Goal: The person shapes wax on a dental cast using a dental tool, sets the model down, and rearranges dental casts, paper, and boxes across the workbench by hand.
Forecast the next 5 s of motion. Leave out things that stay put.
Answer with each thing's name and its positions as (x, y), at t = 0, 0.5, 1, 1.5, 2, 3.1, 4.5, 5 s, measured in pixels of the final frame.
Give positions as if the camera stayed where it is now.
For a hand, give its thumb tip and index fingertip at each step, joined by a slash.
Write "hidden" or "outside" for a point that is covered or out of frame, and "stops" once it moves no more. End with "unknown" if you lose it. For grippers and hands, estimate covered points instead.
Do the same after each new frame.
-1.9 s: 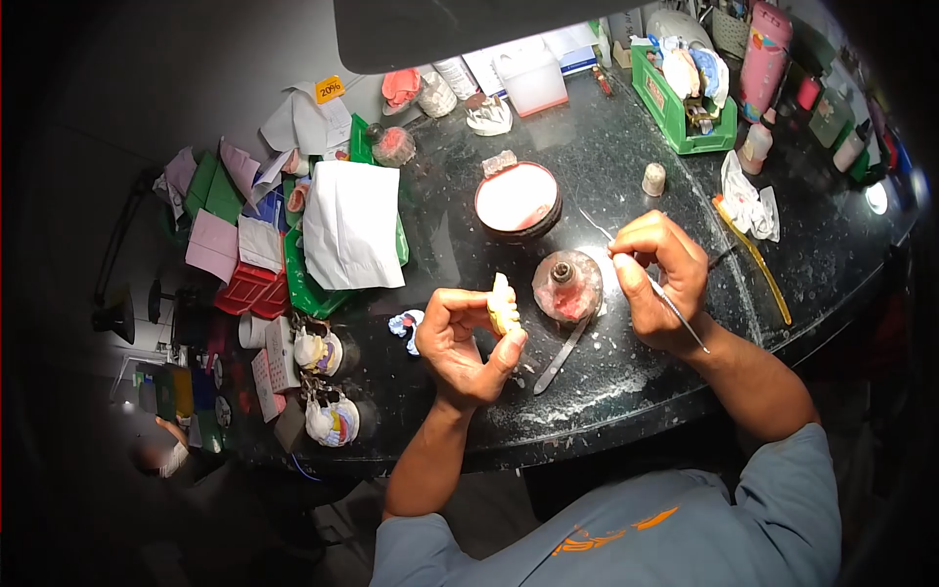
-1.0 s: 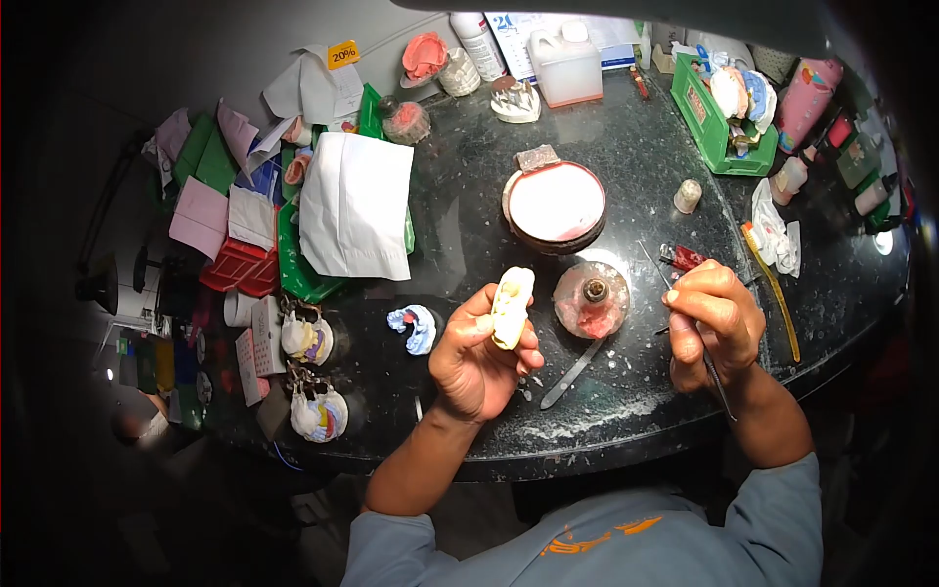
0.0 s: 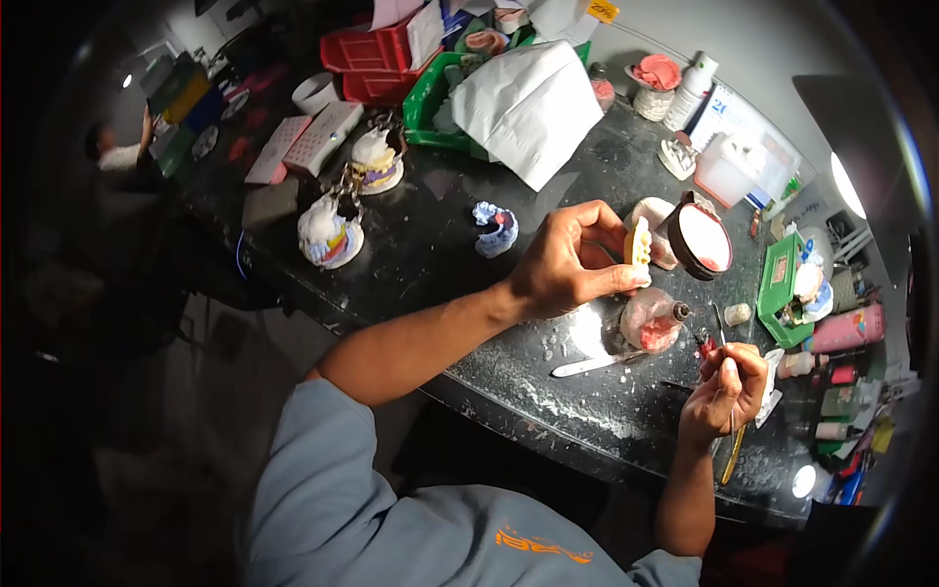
yellow dental cast: (638, 248) (637, 253) (634, 240) (635, 245) (637, 250) (655, 327) (661, 337) (651, 343)
thin metal wax carver: (728, 367) (717, 363) (725, 375) (733, 387) (740, 399) (705, 414) (716, 420) (733, 407)
left hand: (637, 277)/(632, 249) (639, 289)/(633, 239) (640, 279)/(630, 217) (635, 274)/(623, 229) (632, 272)/(643, 205) (647, 364)/(670, 299) (646, 362)/(670, 312) (641, 373)/(671, 303)
right hand: (730, 365)/(731, 349) (727, 364)/(725, 353) (729, 387)/(739, 359) (719, 378)/(727, 362) (709, 375)/(713, 364) (695, 399)/(703, 387) (668, 410)/(688, 403) (694, 404)/(699, 388)

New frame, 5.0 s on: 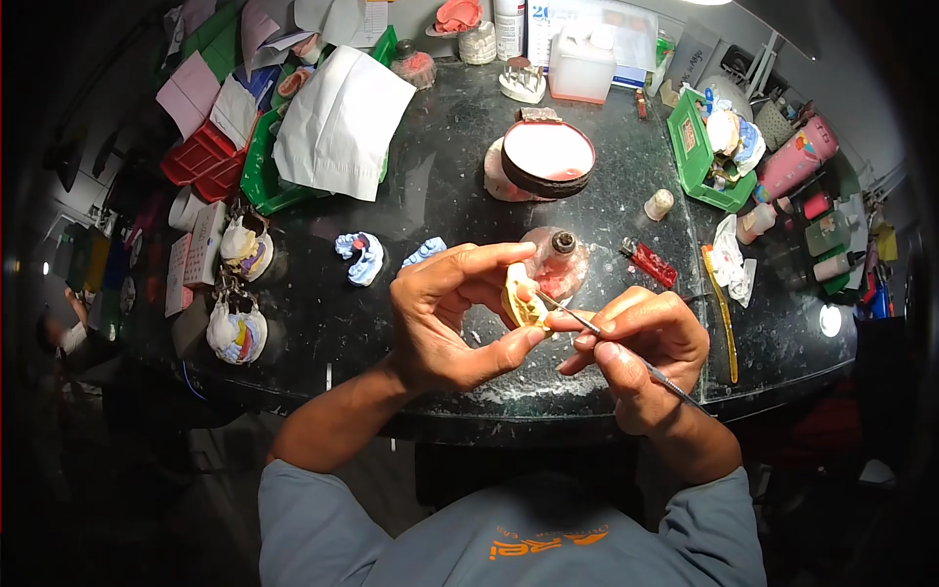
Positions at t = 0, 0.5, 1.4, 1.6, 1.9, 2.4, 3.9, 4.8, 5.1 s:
yellow dental cast: (524, 301) (523, 301) (530, 296) (530, 293) (482, 255) (429, 342) (428, 357) (427, 357) (438, 360)
thin metal wax carver: (624, 352) (622, 352) (620, 367) (632, 379) (774, 320) (620, 366) (610, 352) stops
small whitish burner cap: (659, 204) (659, 204) (659, 204) (659, 204) (659, 204) (659, 204) (560, 248) (558, 239) (564, 240)
left hand: (530, 337)/(525, 246) (529, 340)/(524, 249) (534, 333)/(524, 250) (539, 327)/(518, 248) (500, 289)/(457, 212) (449, 359)/(417, 331) (442, 373)/(415, 348) (447, 372)/(417, 347) (456, 374)/(428, 348)
right hand: (606, 348)/(605, 325) (603, 349)/(602, 326) (597, 360)/(609, 346) (605, 361)/(625, 347) (767, 269)/(775, 255) (633, 368)/(624, 363) (566, 275)/(581, 254) (563, 264)/(580, 249) (656, 268)/(674, 226)

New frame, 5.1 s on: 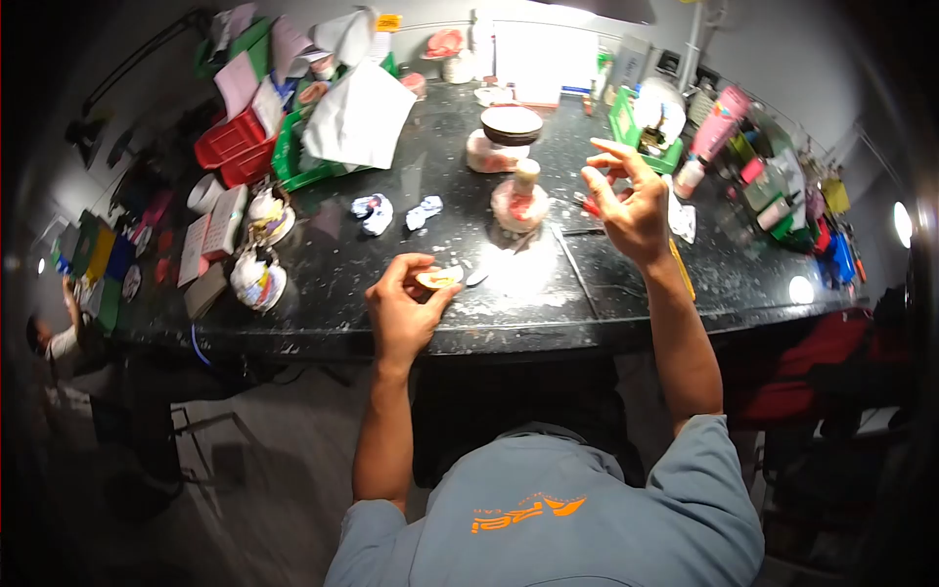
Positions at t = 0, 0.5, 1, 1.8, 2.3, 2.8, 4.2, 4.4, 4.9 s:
dark-handled thin brush: (582, 232) (582, 232) (607, 217) (758, 68) hidden hidden hidden hidden hidden
left hand: (454, 285)/(432, 262) (444, 285)/(423, 261) (447, 291)/(425, 258) (414, 295)/(395, 282) (410, 296)/(393, 279) (408, 299)/(389, 282) (408, 290)/(393, 277) stops
right hand: (587, 174)/(594, 147) (663, 247)/(663, 242) (622, 229)/(625, 223) (770, 85)/(771, 78) (738, 85)/(735, 82) (758, 43)/(757, 45) (718, 79)/(721, 82) (726, 75)/(728, 78) (661, 188)/(663, 180)

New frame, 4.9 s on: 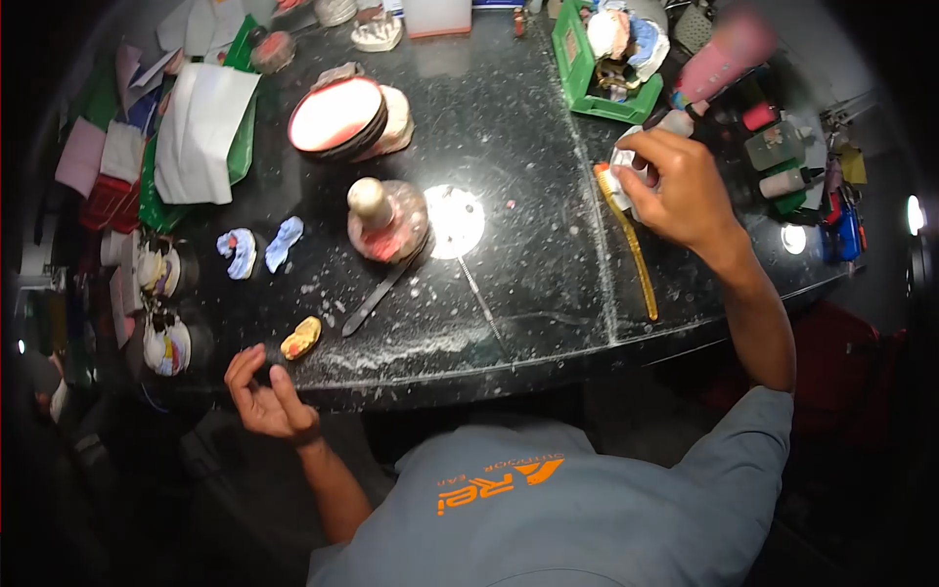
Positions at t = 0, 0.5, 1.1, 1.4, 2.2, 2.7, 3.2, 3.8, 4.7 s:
thin metal wax carver: (480, 296) (480, 296) (480, 296) (480, 296) (480, 296) (480, 296) (480, 296) (480, 296) (498, 283)
yellow toothbrush: (634, 242) (663, 249) hidden (741, 1) hidden hidden hidden hidden hidden
left hand: (276, 369)/(261, 357) (279, 373)/(259, 361) (273, 378)/(258, 366) (274, 374)/(260, 362) (270, 376)/(254, 366) (265, 388)/(243, 377) (289, 383)/(238, 357) (304, 376)/(257, 354) (391, 313)/(381, 299)

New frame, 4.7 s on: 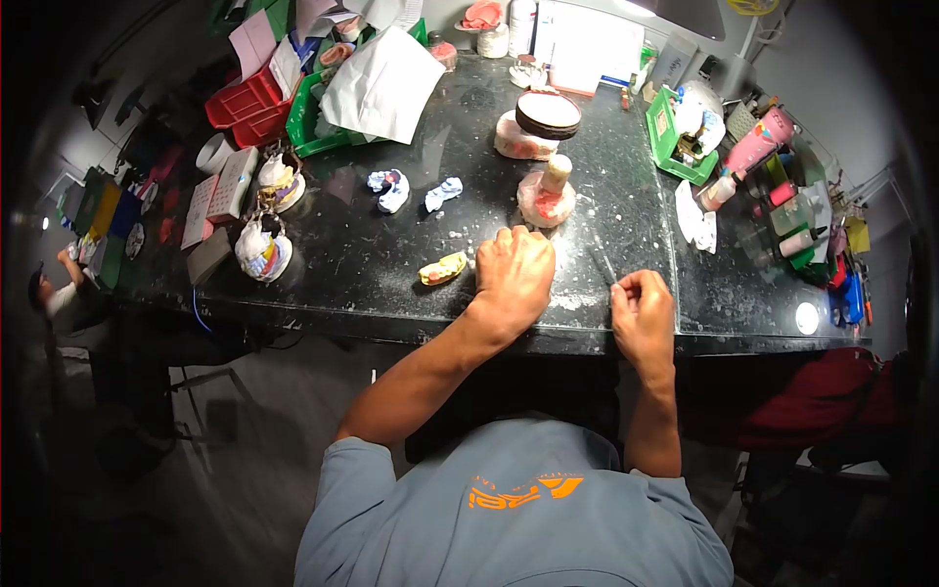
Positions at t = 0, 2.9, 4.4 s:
thin metal wax carver: (607, 266) hidden (638, 288)

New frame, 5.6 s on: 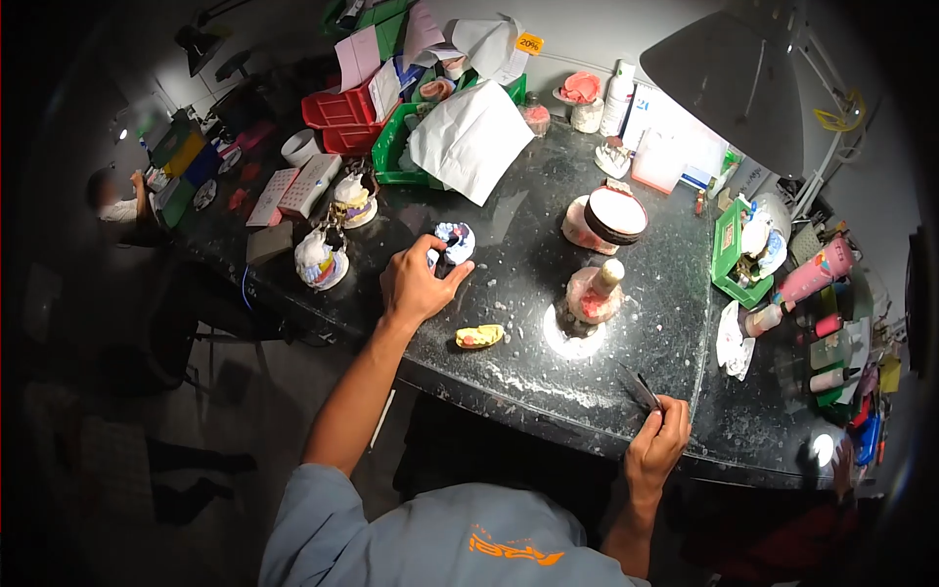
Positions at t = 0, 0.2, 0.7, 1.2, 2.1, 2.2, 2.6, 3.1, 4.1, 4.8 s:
yellow dental cast: (478, 336) (478, 336) (478, 336) (478, 336) (478, 336) (478, 336) (478, 336) (478, 336) (478, 336) (453, 333)
blue horseshoe-shaped dental impression: (456, 242) (454, 241) (459, 246) (459, 252) (228, 235) (231, 231) (231, 226) stops
small blue partial dental impression: (434, 258) (435, 257) (452, 262) (454, 273) hidden hidden hidden hidden (229, 237) (229, 237)
left hand: (467, 265)/(440, 251) (467, 263)/(445, 250) (457, 264)/(438, 253) (455, 277)/(442, 259) (234, 238)/(224, 241) (237, 234)/(226, 237) (238, 227)/(225, 230) (237, 234)/(224, 230) (333, 306)/(319, 287) (445, 343)/(451, 320)
right hand: (658, 414)/(655, 401) (655, 413)/(655, 398) (635, 404)/(650, 390) stops

